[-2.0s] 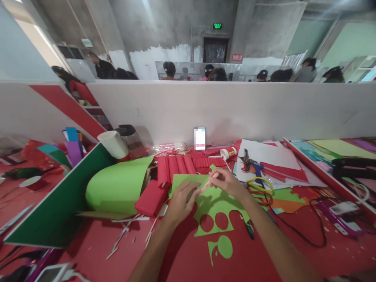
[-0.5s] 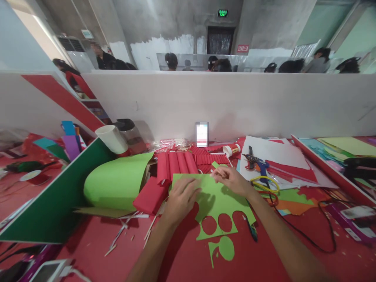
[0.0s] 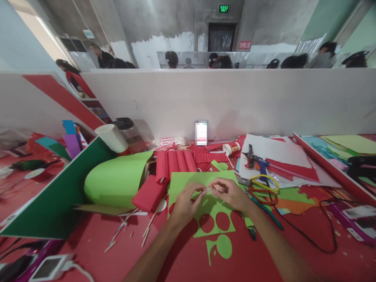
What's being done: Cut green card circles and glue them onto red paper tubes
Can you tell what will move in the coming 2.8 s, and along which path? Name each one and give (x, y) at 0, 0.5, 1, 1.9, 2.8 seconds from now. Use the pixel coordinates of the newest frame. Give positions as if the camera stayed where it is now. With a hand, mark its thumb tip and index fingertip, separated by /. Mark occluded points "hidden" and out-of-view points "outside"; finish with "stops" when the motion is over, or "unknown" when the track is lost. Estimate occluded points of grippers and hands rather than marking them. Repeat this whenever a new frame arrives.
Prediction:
short pencil-like stick: (215, 188) (216, 187) (212, 192) (209, 190) (227, 160)
left hand: (204, 192)/(206, 190) (199, 188)/(202, 186) (203, 193)/(207, 193) (202, 193)/(206, 190) (201, 196)/(205, 200)
right hand: (211, 193)/(209, 190) (217, 191)/(209, 188) (214, 196)/(206, 194) (214, 191)/(208, 191) (220, 175)/(214, 171)

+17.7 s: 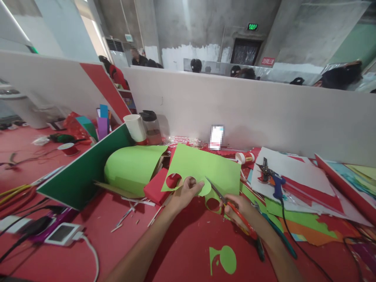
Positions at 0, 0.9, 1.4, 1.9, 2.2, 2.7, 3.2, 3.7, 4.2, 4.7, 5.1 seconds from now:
green card sheet with circular holes: (204, 172) (208, 175) (213, 175) (210, 174) (211, 174) (214, 177) (222, 175) (231, 173) (229, 171) (226, 177) (226, 173)
left hand: (202, 182)/(194, 186) (203, 184)/(194, 187) (205, 181)/(199, 179) (205, 184)/(200, 183) stops
right hand: (220, 207)/(221, 211) (219, 212)/(224, 212) (222, 205)/(224, 211) (219, 210)/(223, 211) (219, 213)/(223, 210) (221, 207)/(224, 210) (223, 202)/(224, 207) (223, 198)/(223, 200) (225, 195)/(220, 199) (222, 197)/(220, 199) (220, 198)/(223, 203)

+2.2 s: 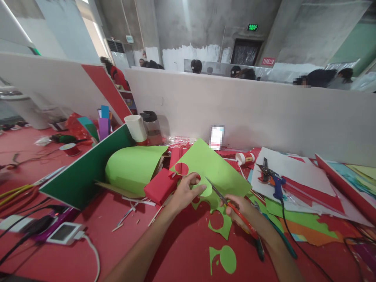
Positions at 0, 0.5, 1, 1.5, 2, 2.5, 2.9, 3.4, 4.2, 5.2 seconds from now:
green card sheet with circular holes: (211, 174) (214, 177) (222, 175) (230, 173) (229, 171) (226, 177) (226, 173) (227, 172) (231, 171) (231, 173)
red-handled scissors: (227, 203) (228, 202) (229, 199) (231, 197) (231, 198) (229, 197) (230, 196) stops
right hand: (219, 212)/(223, 210) (221, 207)/(224, 210) (223, 201)/(224, 207) (222, 198)/(223, 200) (225, 195)/(220, 199) (222, 197)/(221, 199) (220, 198)/(223, 203) (225, 195)/(224, 202) stops

